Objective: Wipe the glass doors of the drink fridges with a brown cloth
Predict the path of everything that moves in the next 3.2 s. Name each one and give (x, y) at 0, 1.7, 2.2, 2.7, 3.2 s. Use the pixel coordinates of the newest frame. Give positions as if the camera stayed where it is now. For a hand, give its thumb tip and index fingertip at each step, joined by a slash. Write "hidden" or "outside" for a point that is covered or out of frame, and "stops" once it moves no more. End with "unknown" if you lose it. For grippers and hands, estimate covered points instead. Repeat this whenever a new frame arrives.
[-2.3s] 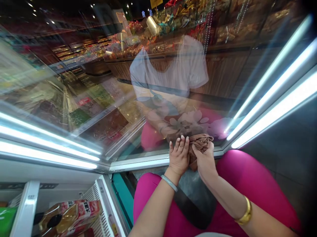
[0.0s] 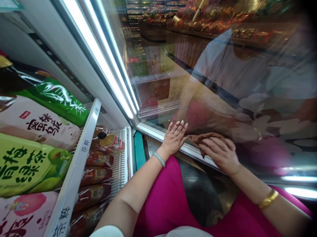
brown cloth: (208, 140) (157, 108) (148, 114) (137, 105) (162, 83)
glass fridge door with beige frame and green handle: (213, 86) (184, 94) (183, 90) (186, 71) outside
left hand: (185, 136)/(187, 124) (160, 126)/(159, 116) (149, 126)/(146, 115) (139, 115)/(133, 105) (160, 101)/(150, 84)
right hand: (207, 146)/(198, 144) (159, 122)/(155, 118) (150, 124)/(147, 122) (140, 116)/(136, 115) (162, 104)/(153, 101)

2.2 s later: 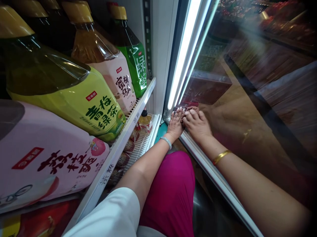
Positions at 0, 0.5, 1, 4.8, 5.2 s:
brown cloth: (190, 112) (185, 99) (241, 88) hidden hidden
glass fridge door with beige frame and green handle: (245, 105) (267, 87) outside hidden hidden
left hand: (181, 123)/(184, 112) (179, 109)/(179, 97) (220, 106)/(227, 84) unknown
right hand: (187, 123)/(184, 120) (182, 110)/(178, 108) (225, 112)/(216, 104) unknown

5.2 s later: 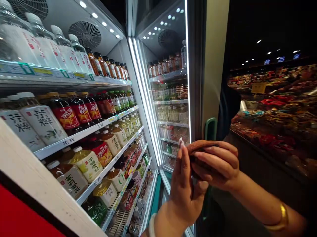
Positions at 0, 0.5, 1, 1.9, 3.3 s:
brown cloth: (203, 150) (169, 174) (136, 198) (75, 183) (106, 172)
glass fridge door with beige frame and green handle: (176, 112) (150, 113) (129, 114) (99, 125) (72, 153)

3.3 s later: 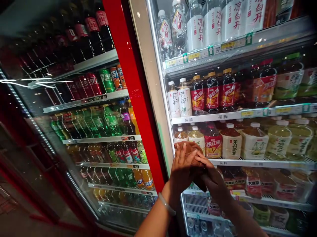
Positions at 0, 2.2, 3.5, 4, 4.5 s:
brown cloth: (194, 161) (185, 154) hidden hidden (247, 146)
left hand: (197, 169)/(193, 151) (192, 160)/(194, 158) unknown
right hand: (201, 172)/(195, 158) (212, 158)/(207, 145) (250, 157)/(247, 145) (253, 160)/(251, 146) (284, 155)/(276, 144)

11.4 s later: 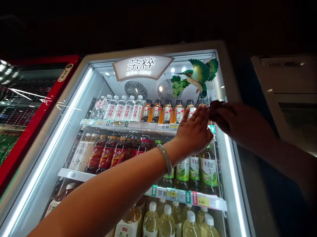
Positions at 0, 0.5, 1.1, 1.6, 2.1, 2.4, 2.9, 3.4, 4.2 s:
brown cloth: (219, 113) (215, 100) (200, 105) (186, 114) (171, 118) (164, 106) (142, 100) (129, 98) (104, 105)
left hand: (208, 131)/(208, 112) (193, 118)/(196, 102) (175, 113)/(179, 99) (160, 114)/(167, 102) (144, 115)/(151, 102) (137, 117)/(144, 104) (123, 113)/(129, 101) (111, 112)/(117, 99) (97, 113)/(103, 101)
right hand: (217, 123)/(215, 115) (213, 109)/(215, 100) (194, 111)/(195, 106) (177, 115)/(181, 109) (157, 117)/(162, 113) (155, 103)/(160, 99) (141, 96)/(141, 91) (125, 96)/(130, 94) (96, 101)/(105, 100)

